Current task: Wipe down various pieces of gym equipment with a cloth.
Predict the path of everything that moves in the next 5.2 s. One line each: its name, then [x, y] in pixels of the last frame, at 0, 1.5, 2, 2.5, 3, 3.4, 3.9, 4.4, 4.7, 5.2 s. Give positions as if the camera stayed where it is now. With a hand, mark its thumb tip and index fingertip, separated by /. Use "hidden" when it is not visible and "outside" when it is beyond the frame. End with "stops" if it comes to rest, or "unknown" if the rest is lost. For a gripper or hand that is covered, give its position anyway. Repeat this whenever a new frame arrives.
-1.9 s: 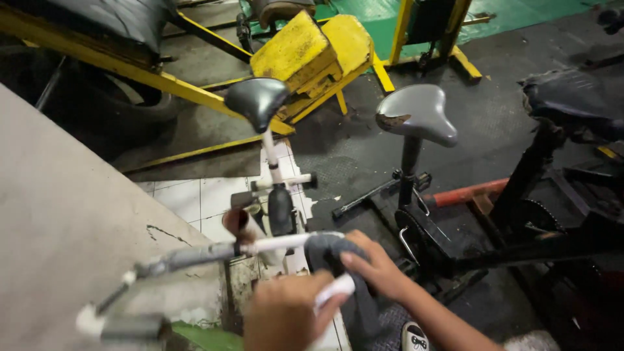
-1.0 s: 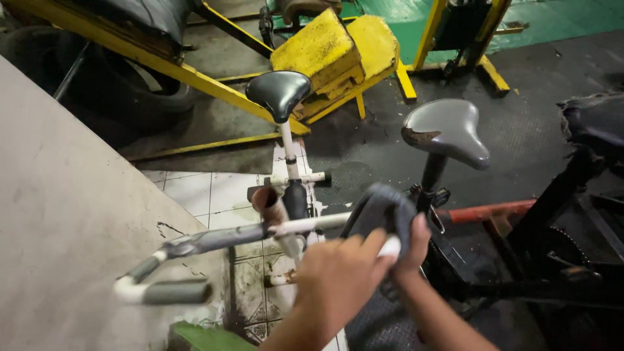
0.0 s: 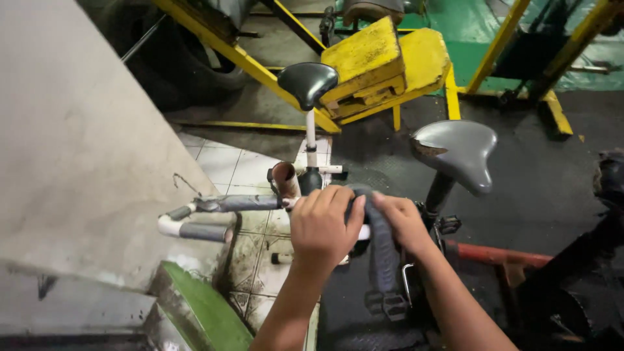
gray cleaning cloth: [378, 239] [362, 180] [379, 242] [359, 239] [373, 221] [340, 232] [385, 231] [340, 247] [209, 235] [259, 270]
left hand: [363, 201]/[350, 198] [228, 244]/[226, 224] [357, 259]/[342, 217] [359, 240]/[344, 248] [368, 252]/[353, 258] [366, 253]/[351, 260] [363, 236]/[348, 215] [327, 227]/[325, 197] [166, 240]/[155, 216] [159, 243]/[184, 224]
right hand: [377, 198]/[370, 217] [363, 186]/[377, 186] [378, 226]/[373, 226] [371, 244]/[365, 241] [391, 227]/[384, 220] [346, 236]/[335, 234] [396, 225]/[389, 227] [337, 259]/[333, 236] [202, 274]/[180, 224] [194, 275]/[190, 241]

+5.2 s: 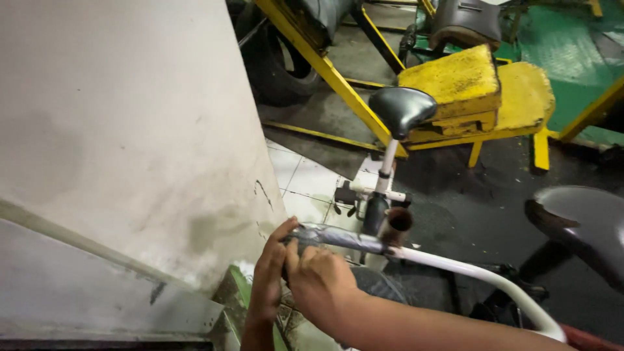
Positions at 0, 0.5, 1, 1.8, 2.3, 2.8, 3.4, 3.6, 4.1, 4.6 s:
gray cleaning cloth: [371, 285] [369, 297] [416, 289] [515, 295] [526, 249] [478, 237] [486, 252] [489, 257] [430, 246] [451, 244]
left hand: [280, 243]/[296, 226] [322, 245]/[340, 237] [321, 255]/[325, 242] [417, 275]/[430, 276] [549, 287]/[548, 245] [567, 317]/[546, 293] outside/[590, 284] [611, 333]/[574, 292] [597, 292]/[567, 273] [585, 285]/[559, 273]
right hand: [303, 278]/[299, 242] [335, 272]/[335, 268] [387, 253]/[399, 239] [554, 291]/[505, 253] [515, 307]/[535, 253] [503, 244]/[482, 238] [522, 309]/[503, 293] [510, 265]/[492, 265] [441, 251]/[416, 223] [476, 257]/[470, 232]

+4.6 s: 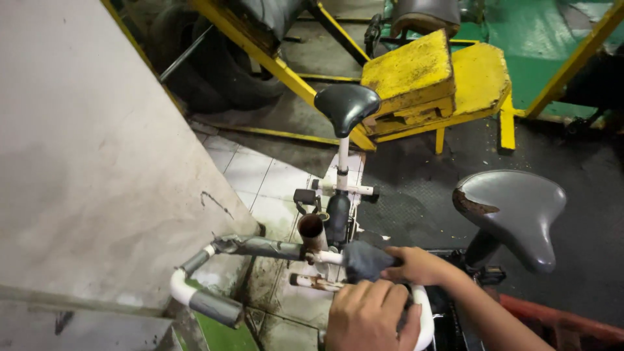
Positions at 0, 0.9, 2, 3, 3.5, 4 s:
gray cleaning cloth: [366, 261] [368, 315] [377, 224] [406, 225] [387, 275] hidden
left hand: [418, 309]/[400, 297] [341, 294]/[347, 266] [370, 313]/[348, 318] [338, 320]/[359, 274] [343, 318]/[354, 280] outside
right hand: [384, 275]/[387, 249] [369, 333]/[378, 294] [389, 237]/[392, 233] [410, 255]/[400, 244] [385, 288]/[379, 271] outside

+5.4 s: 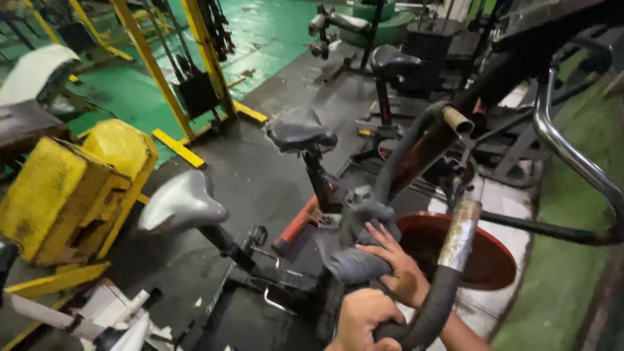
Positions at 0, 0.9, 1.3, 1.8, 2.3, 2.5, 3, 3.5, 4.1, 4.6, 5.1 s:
gray cleaning cloth: [356, 244] [445, 296] [482, 279] outside outside outside [458, 300] [346, 320] [346, 342] [486, 296] [403, 275]
left hand: [402, 346]/[396, 322] [411, 347]/[405, 339] [441, 330]/[431, 350] outside outside outside [391, 322]/[371, 290] [344, 326]/[315, 282] [334, 305]/[310, 268] outside/[388, 348] outside
right hand: [381, 271]/[358, 239] [494, 293]/[472, 282] [494, 333]/[510, 277] outside outside outside [461, 315]/[481, 288] outside/[369, 330] outside/[356, 337] [521, 294]/[492, 258] [451, 269]/[429, 242]

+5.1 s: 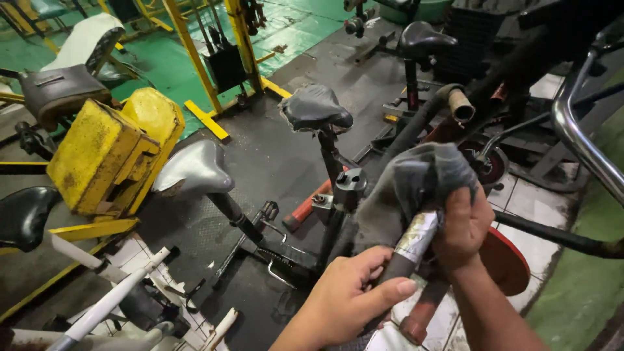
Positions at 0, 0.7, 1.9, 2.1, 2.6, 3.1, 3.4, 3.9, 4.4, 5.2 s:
gray cleaning cloth: [419, 190] [442, 214] [445, 188] [474, 201] [437, 194] [425, 245] [361, 271] [365, 263] [343, 280] [217, 282]
left hand: [408, 286]/[403, 276] [415, 293]/[412, 286] [409, 289]/[408, 276] [408, 287]/[406, 275] [405, 289]/[406, 291] [409, 292]/[408, 277] [339, 282]/[345, 261] [336, 269]/[328, 233] [320, 301]/[309, 266] outside/[138, 338]
right hand: [465, 187]/[450, 165] [480, 244]/[472, 197] [467, 190]/[472, 177] [492, 194]/[495, 180] [474, 189]/[454, 182] [426, 262]/[420, 247] [364, 289]/[366, 262] [371, 279]/[377, 264] [357, 280]/[345, 271] [242, 259]/[230, 267]

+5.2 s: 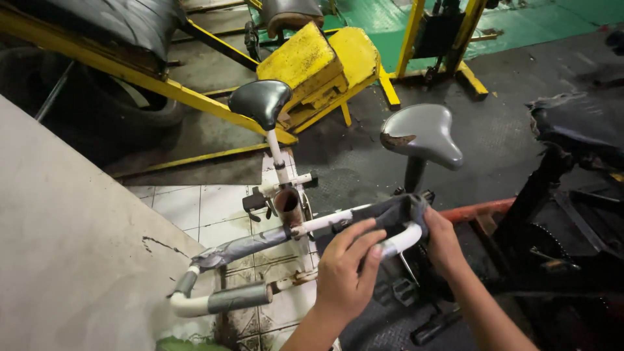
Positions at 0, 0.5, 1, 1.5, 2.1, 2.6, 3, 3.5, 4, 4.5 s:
gray cleaning cloth: [392, 214] [403, 251] [376, 244] [368, 238] [396, 249] [469, 213] [455, 247] [449, 244] [396, 241] hidden
left hand: [377, 248]/[380, 232] [393, 252]/[384, 215] [433, 293]/[407, 265] [410, 263]/[390, 249] [412, 260]/[386, 232] [416, 254]/[398, 231] [435, 249]/[425, 224] [446, 240]/[447, 233] [398, 228]/[378, 228] [365, 245]/[335, 208]
right hand: [430, 209]/[409, 209] [416, 260]/[400, 231] [386, 229]/[372, 231] [389, 223]/[377, 229] [411, 242]/[405, 241] [536, 190]/[490, 177] [509, 230]/[475, 214] [487, 228]/[462, 223] [439, 233]/[469, 187] [368, 309]/[348, 268]

